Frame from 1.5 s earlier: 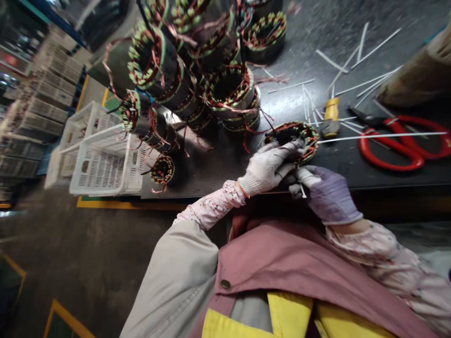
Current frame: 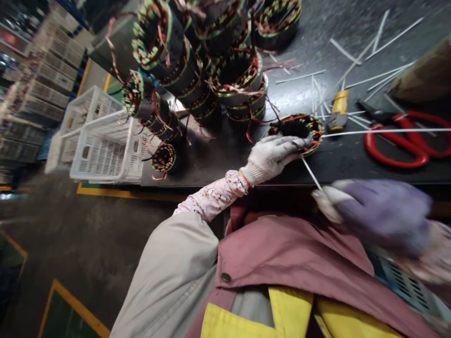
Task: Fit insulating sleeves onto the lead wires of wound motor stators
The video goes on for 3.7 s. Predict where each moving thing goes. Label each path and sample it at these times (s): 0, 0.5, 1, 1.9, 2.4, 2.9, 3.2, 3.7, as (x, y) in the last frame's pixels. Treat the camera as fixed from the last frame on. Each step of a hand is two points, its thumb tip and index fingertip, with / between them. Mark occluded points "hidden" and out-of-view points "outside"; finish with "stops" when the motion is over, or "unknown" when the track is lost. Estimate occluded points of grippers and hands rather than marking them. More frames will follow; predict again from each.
wound motor stator: (297, 134) (303, 141) (294, 148) (292, 148) (291, 148) (288, 151) (281, 154) (281, 151)
red-handled scissors: (400, 133) (400, 133) (374, 214) (350, 188) (349, 159) (362, 146) (376, 139) (376, 139)
white plastic tie: (311, 174) (331, 182) (331, 182) hidden hidden hidden hidden hidden
left hand: (300, 153)/(306, 146) (296, 174)/(301, 145) (290, 172)/(294, 157) (288, 173)/(293, 159) (286, 168)/(282, 167) (285, 167)/(276, 170) (242, 170)/(240, 173) (264, 166)/(266, 166)

